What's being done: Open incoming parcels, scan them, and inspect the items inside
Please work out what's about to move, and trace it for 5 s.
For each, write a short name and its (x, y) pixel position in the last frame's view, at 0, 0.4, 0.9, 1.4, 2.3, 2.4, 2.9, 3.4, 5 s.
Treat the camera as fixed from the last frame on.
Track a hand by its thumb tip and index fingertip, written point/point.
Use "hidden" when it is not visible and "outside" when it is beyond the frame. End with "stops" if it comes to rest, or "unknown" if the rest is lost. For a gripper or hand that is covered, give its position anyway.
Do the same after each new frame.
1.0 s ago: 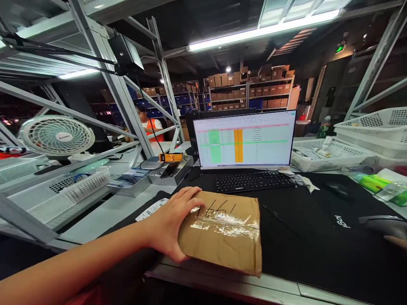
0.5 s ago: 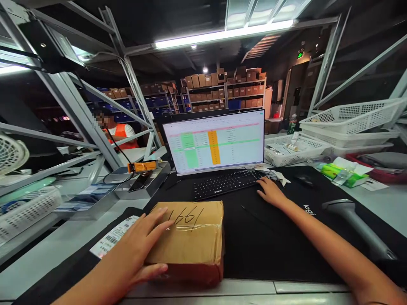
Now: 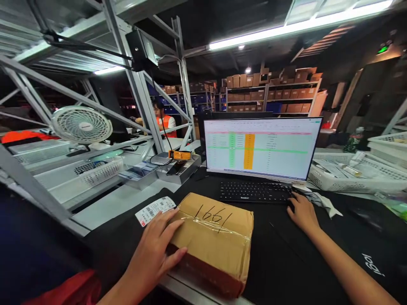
brown cardboard box marked 1991: (213, 239) (213, 239) (209, 244) (210, 252) (213, 242) (213, 243) (208, 247) (209, 257) (226, 243)
slim black utility knife: (280, 235) (280, 235) (290, 237) (199, 207) (258, 203) (268, 202) (231, 200) (247, 200) hidden
left hand: (182, 244)/(183, 223) (188, 243)/(190, 228) (188, 252)/(191, 233) (179, 255)/(187, 238) (201, 243)/(202, 226) (206, 244)/(203, 230) (169, 293)/(179, 262) (198, 250)/(192, 252) (214, 209)/(203, 208)
right hand: (289, 205)/(288, 200) (296, 210)/(294, 205) (295, 247)/(293, 244) (207, 210)/(207, 209) (309, 244)/(300, 240) (282, 219)/(274, 207) (230, 212)/(231, 205) (244, 204)/(243, 196) unknown

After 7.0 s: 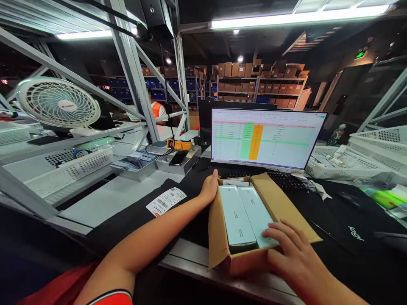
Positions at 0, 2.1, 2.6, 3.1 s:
pale blue Sbeauty product box: (258, 215) hidden (332, 278) (332, 278)
pale blue Sbeauty product box: (236, 217) (268, 176) (406, 200) (357, 251)
left hand: (214, 169)/(223, 180) (240, 174)/(250, 153) (316, 206)/(308, 162) (231, 192)/(238, 181)

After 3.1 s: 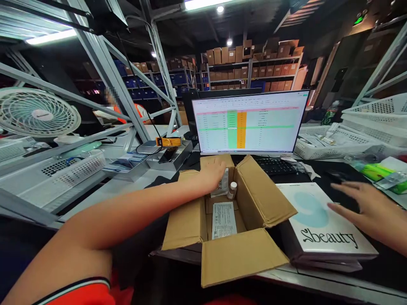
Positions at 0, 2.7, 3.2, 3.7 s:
brown cardboard box marked 1991: (227, 220) hidden hidden (97, 192)
pale blue Sbeauty product box: (321, 220) (321, 220) (287, 215) (314, 238)
white sachets and small bottle: (225, 213) (227, 189) (220, 207) (220, 207)

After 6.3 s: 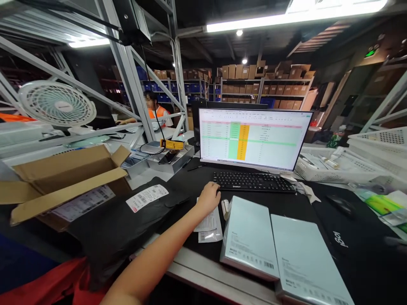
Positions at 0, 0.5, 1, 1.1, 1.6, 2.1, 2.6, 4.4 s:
left hand: (218, 192)/(221, 189) (224, 189)/(222, 180) (228, 187)/(227, 185) (231, 189)/(227, 186) stops

